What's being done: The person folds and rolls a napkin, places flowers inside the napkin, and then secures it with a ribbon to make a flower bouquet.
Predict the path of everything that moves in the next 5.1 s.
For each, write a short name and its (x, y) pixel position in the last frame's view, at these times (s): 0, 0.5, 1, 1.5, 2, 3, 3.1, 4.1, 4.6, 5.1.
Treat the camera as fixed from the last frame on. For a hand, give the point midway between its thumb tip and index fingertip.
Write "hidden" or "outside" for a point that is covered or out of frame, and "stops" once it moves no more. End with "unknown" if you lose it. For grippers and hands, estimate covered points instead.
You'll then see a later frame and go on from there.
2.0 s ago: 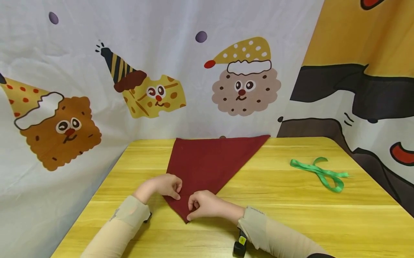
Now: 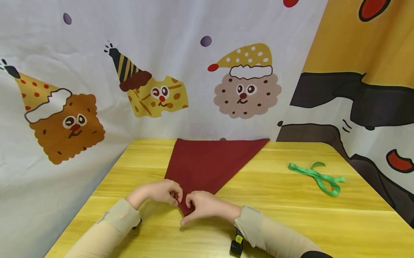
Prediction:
left hand: (178, 206) (181, 201) (185, 194) (191, 187) (193, 184) (177, 203) (177, 203) (180, 199) (190, 188) (196, 185)
right hand: (187, 217) (191, 212) (194, 206) (198, 198) (198, 196) (199, 205) (199, 205) (195, 209) (198, 203) (201, 201)

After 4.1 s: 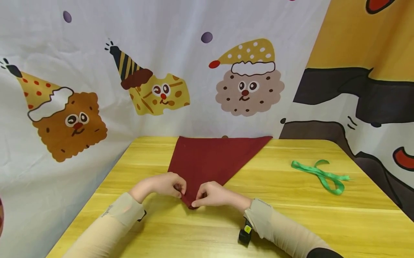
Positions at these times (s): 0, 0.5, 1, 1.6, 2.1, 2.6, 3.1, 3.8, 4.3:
left hand: (181, 197) (191, 186) (197, 183) (201, 183) (205, 184) (205, 185) (200, 183) (194, 191) (195, 191)
right hand: (197, 207) (199, 201) (202, 199) (206, 191) (204, 194) (210, 198) (209, 197) stops

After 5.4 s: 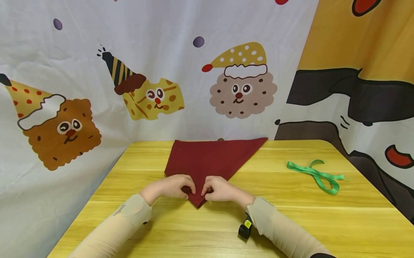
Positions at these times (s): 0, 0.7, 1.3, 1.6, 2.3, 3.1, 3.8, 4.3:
dark red cloth napkin: (205, 165) (205, 165) (206, 164) (207, 164) (211, 163) stops
left hand: (192, 197) (191, 198) (193, 194) (196, 189) (207, 180) (212, 181) (211, 183) (209, 186)
right hand: (205, 197) (199, 209) (203, 198) (206, 194) (216, 184) (219, 186) (215, 191) (215, 195)

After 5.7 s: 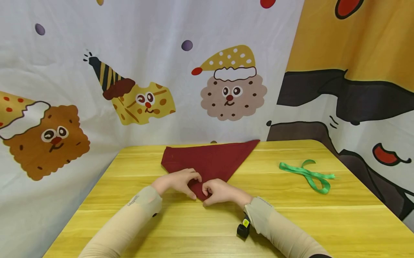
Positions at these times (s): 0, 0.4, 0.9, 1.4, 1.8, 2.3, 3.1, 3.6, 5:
left hand: (199, 192) (199, 191) (198, 188) (198, 186) (197, 188) (196, 189) (203, 177) (206, 175) (213, 178)
right hand: (207, 202) (207, 199) (207, 196) (206, 197) (208, 195) (208, 194) (213, 184) (217, 182) (219, 177)

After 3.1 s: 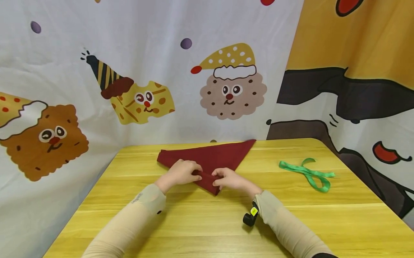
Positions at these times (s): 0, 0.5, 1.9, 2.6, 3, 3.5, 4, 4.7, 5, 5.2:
left hand: (203, 177) (206, 174) (213, 177) unknown
right hand: (213, 184) (217, 181) (219, 177) (215, 190) (217, 193) (219, 187) (219, 184) stops

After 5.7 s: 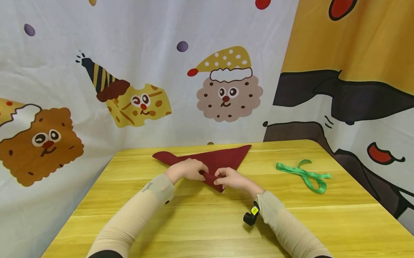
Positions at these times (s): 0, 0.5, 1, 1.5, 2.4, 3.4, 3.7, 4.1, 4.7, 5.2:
left hand: (208, 178) (211, 174) (214, 172) (216, 171) (217, 172) (222, 176) (221, 176) (218, 175) (216, 177) unknown
right hand: (216, 183) (219, 180) (222, 178) (224, 178) (224, 176) (226, 174) (221, 176) (222, 180) (221, 184) (223, 188)

